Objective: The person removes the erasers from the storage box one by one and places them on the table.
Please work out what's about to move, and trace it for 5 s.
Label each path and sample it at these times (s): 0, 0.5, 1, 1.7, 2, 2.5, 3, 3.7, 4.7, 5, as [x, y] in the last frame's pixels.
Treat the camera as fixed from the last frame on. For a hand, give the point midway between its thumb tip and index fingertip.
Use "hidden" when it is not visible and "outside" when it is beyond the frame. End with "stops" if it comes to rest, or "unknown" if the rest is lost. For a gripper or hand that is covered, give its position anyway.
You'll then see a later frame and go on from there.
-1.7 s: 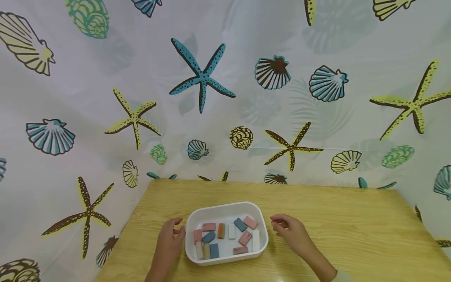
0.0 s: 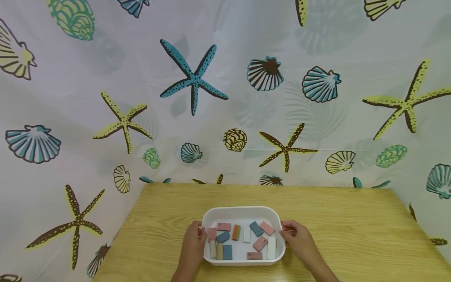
white plastic storage box: [243, 236] [258, 237] [266, 237] [265, 237] [265, 236] [266, 228] stops
white eraser: [247, 233] [247, 233] [247, 233] [247, 233] [247, 233] [247, 233] [247, 233] [263, 225] [273, 224] [281, 232]
left hand: [207, 222] [220, 220] [228, 219] [227, 220] [228, 221] [229, 216] stops
right hand: [278, 223] [293, 226] [303, 226] [303, 226] [303, 226] [302, 217] [289, 213] [267, 222] [272, 217] [280, 224]

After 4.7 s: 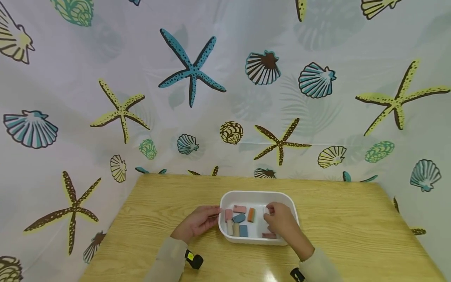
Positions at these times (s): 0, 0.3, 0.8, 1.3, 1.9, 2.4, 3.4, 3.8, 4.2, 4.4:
white eraser: [267, 211] [274, 219] [286, 234] [292, 251] [297, 259] [300, 262] stops
right hand: [265, 208] [273, 214] [283, 229] [289, 244] [293, 254] [296, 255] [296, 255] [299, 234] [288, 216] [281, 212]

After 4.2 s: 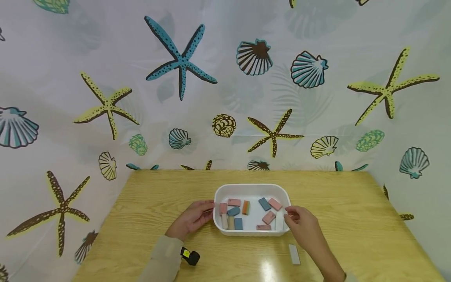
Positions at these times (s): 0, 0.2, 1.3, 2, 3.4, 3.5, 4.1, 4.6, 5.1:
blue eraser: [265, 204] [265, 204] [261, 202] [261, 202] [250, 207] [251, 209] [276, 234] [299, 249] [313, 258]
right hand: [282, 208] [275, 205] [261, 201] [260, 201] [249, 201] [250, 204] [273, 226] [296, 239] [309, 248]

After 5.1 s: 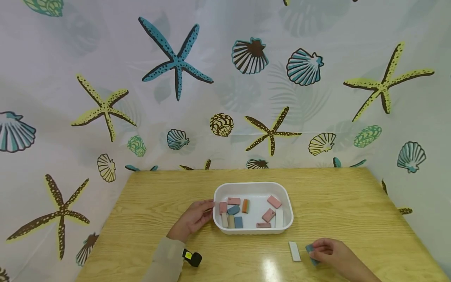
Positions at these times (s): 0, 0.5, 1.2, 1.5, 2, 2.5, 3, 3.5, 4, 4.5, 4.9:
right hand: [308, 245] [309, 246] [303, 243] [303, 244] [303, 232] [292, 213] [275, 210] [270, 210] [265, 211] [261, 210] [259, 209]

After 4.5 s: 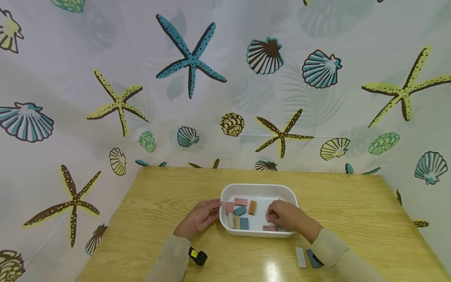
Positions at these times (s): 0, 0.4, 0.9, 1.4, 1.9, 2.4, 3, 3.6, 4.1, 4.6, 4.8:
pink eraser: [271, 218] [269, 215] [267, 211] [266, 215] [270, 229] [278, 255] [293, 254] [289, 255] [286, 259] [288, 254] [287, 259]
right hand: [269, 213] [267, 211] [264, 208] [265, 209] [268, 221] [277, 245] [291, 247] [289, 249] stops

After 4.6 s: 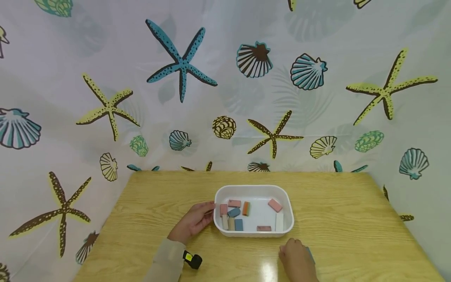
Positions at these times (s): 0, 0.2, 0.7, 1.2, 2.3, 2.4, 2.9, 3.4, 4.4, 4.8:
orange eraser: [246, 208] [246, 208] [246, 208] [246, 208] [245, 209] [245, 209] [243, 208] [246, 206] [268, 230] [277, 252]
right hand: [283, 246] [283, 246] [266, 230] [262, 210] [246, 203] [245, 203] [243, 206] [246, 201] [268, 222] [275, 243]

